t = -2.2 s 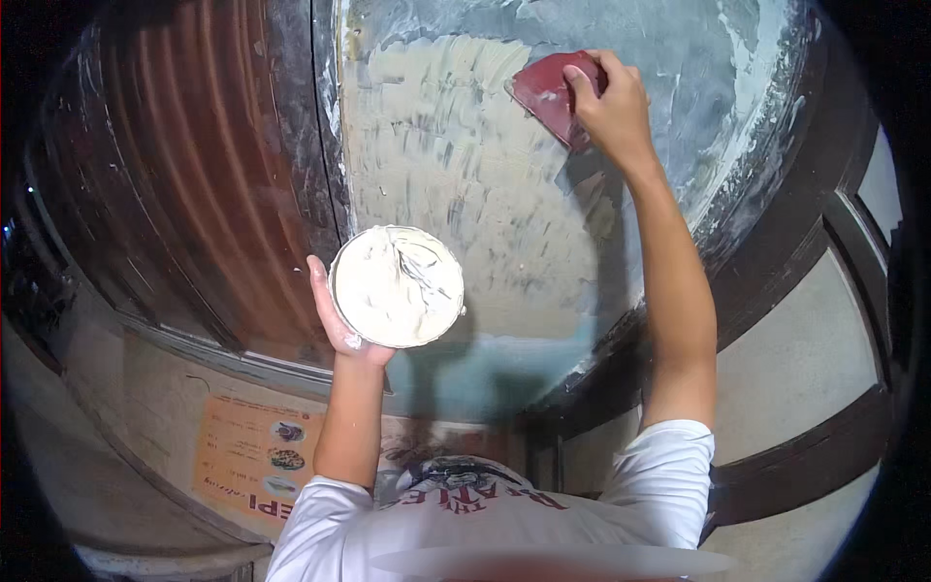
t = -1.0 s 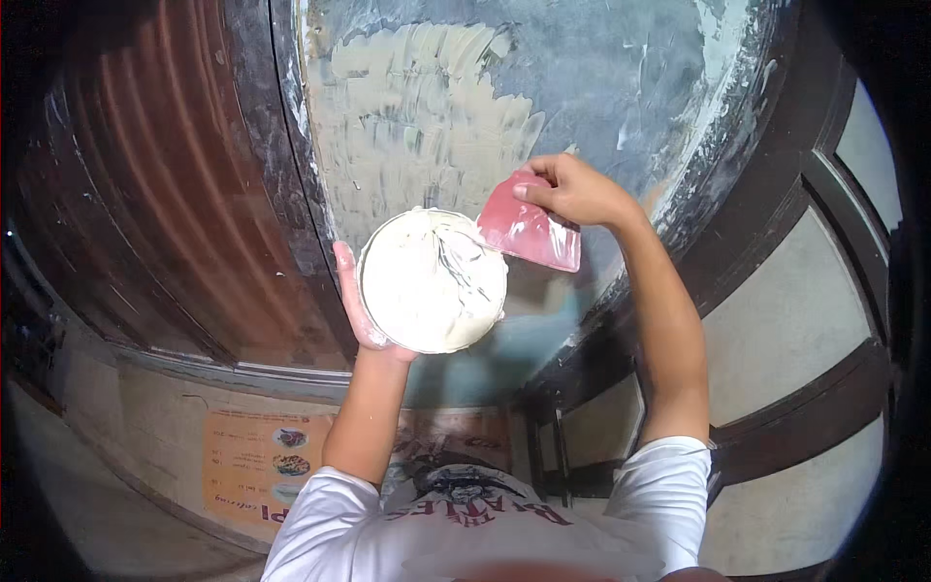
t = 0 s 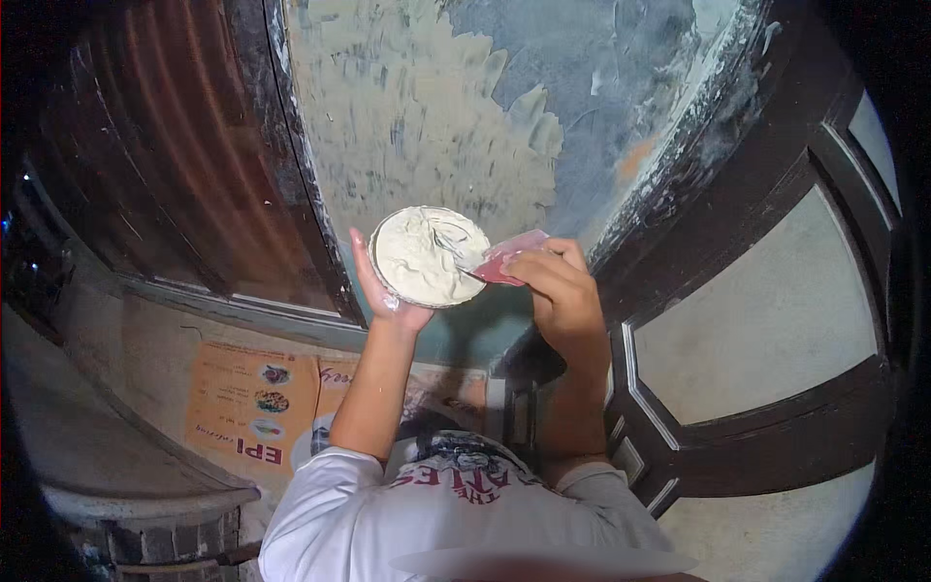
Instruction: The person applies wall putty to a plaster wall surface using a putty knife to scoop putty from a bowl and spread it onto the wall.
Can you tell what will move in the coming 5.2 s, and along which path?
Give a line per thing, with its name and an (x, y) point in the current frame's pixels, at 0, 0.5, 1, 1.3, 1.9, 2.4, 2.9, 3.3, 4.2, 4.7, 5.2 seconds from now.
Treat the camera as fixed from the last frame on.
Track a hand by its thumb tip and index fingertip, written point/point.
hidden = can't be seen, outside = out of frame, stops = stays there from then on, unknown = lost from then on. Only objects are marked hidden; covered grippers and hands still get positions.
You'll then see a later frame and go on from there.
round bowl of white putty: (429, 258) (450, 272) (448, 274) (452, 276) (420, 255) (366, 254) (347, 243) (348, 241) (358, 242) (368, 246) (371, 248)
red plastic putty knife: (508, 258) (515, 260) (506, 262) (512, 258) (493, 214) (516, 27) (522, 30) (525, 16) (495, 11) (499, 13) (517, 3)
left hand: (349, 230)/(423, 206) (367, 246)/(440, 221) (364, 246)/(439, 220) (368, 247)/(442, 223) (343, 227)/(413, 206) (300, 233)/(361, 211) (282, 223)/(341, 202) (285, 221)/(343, 200) (294, 220)/(355, 202) (301, 223)/(363, 203) (306, 226)/(365, 206)
right hand: (535, 280)/(513, 266) (534, 279)/(516, 270) (529, 282)/(510, 274) (528, 279)/(517, 268) (517, 226)/(514, 215) (539, 5)/outside (543, 1)/outside outside outside outside outside

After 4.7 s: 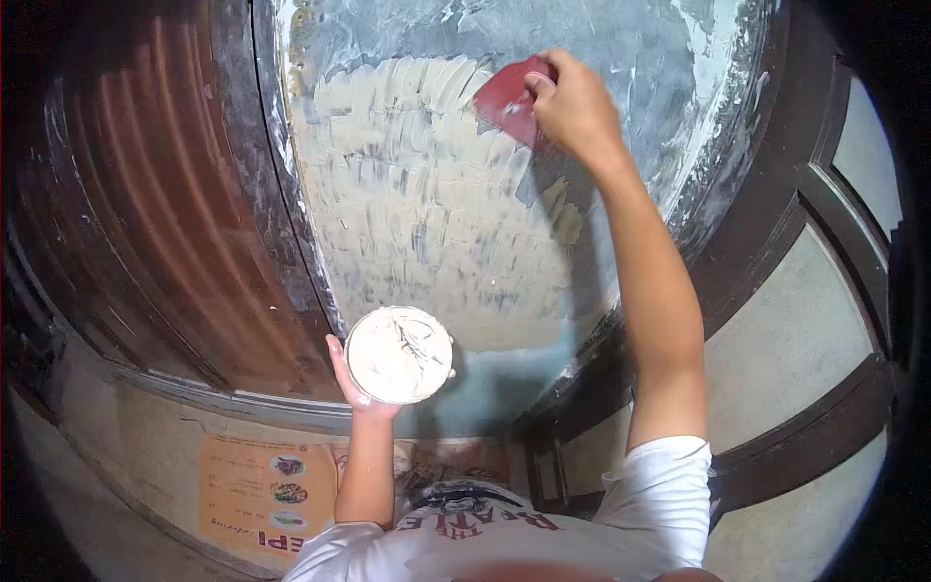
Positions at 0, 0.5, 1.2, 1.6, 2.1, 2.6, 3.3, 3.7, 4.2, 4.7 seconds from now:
round bowl of white putty: (399, 354) (402, 356) (394, 355) (395, 356) (393, 360) (394, 361) (400, 362) (413, 367) (436, 341) (428, 330)
red plastic putty knife: (512, 99) (528, 86) (540, 109) (545, 92) (533, 100) (523, 111) (546, 108) (537, 92) (568, 172) (568, 290)
left hand: (324, 337)/(386, 310) (329, 339)/(388, 312) (326, 336)/(385, 310) (323, 339)/(383, 312) (321, 343)/(382, 315) (322, 345)/(380, 316) (326, 346)/(387, 318) (338, 350)/(398, 322) (346, 324)/(423, 289) unknown
right hand: (533, 74)/(539, 57) (545, 60)/(554, 48) (566, 77)/(573, 66) (562, 63)/(570, 52) (552, 69)/(561, 56) (548, 78)/(554, 65) (568, 76)/(572, 65) (558, 68)/(563, 56) (594, 149)/(592, 140) (613, 290)/(586, 285)

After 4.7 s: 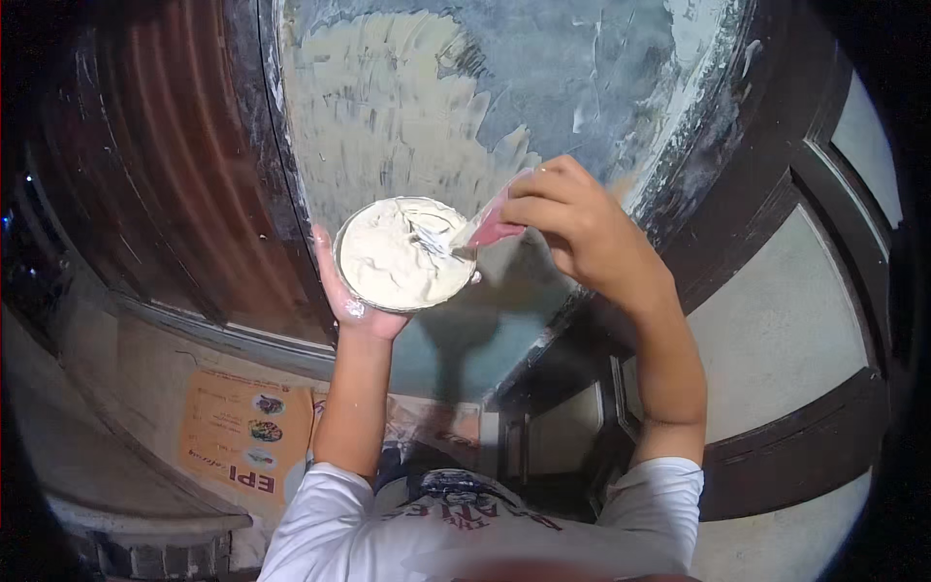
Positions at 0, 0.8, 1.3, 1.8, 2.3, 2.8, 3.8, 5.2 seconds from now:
round bowl of white putty: (375, 254) (361, 231) (342, 221) (343, 218) (353, 218) (368, 223) (370, 233) (360, 238)
red plastic putty knife: (493, 218) (414, 202) (405, 181) (387, 184) (396, 184) (486, 87) (498, 77) (518, 58)
right hand: (548, 228)/(509, 212) (465, 221)/(426, 199) (453, 202)/(411, 186) (426, 208)/(393, 183) (427, 189)/(417, 170) (508, 74)/(517, 56) (519, 52)/(531, 38) (530, 38)/(542, 29)

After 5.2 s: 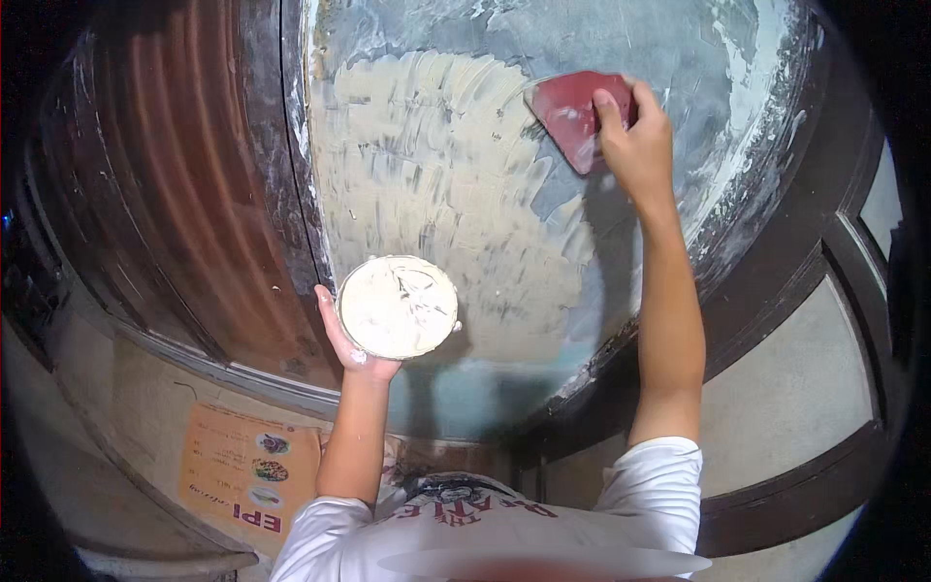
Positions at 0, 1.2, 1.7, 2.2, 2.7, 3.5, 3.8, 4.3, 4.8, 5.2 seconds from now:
round bowl of white putty: (397, 307) (397, 311) (396, 314) (414, 319) (433, 323) (444, 324) (442, 323) (424, 325) (415, 326) (406, 322)
red plastic putty knife: (577, 118) (592, 121) (573, 139) (570, 148) (589, 141) (535, 299) (515, 291) (495, 271) (553, 228) (590, 141)
right hand: (595, 98)/(603, 86) (610, 101)/(619, 91) (592, 116)/(600, 100) (591, 123)/(604, 106) (604, 130)/(607, 115) (551, 339)/(530, 327) (530, 327)/(512, 312) (525, 297)/(501, 281) (568, 222)/(580, 201) (602, 118)/(624, 106)

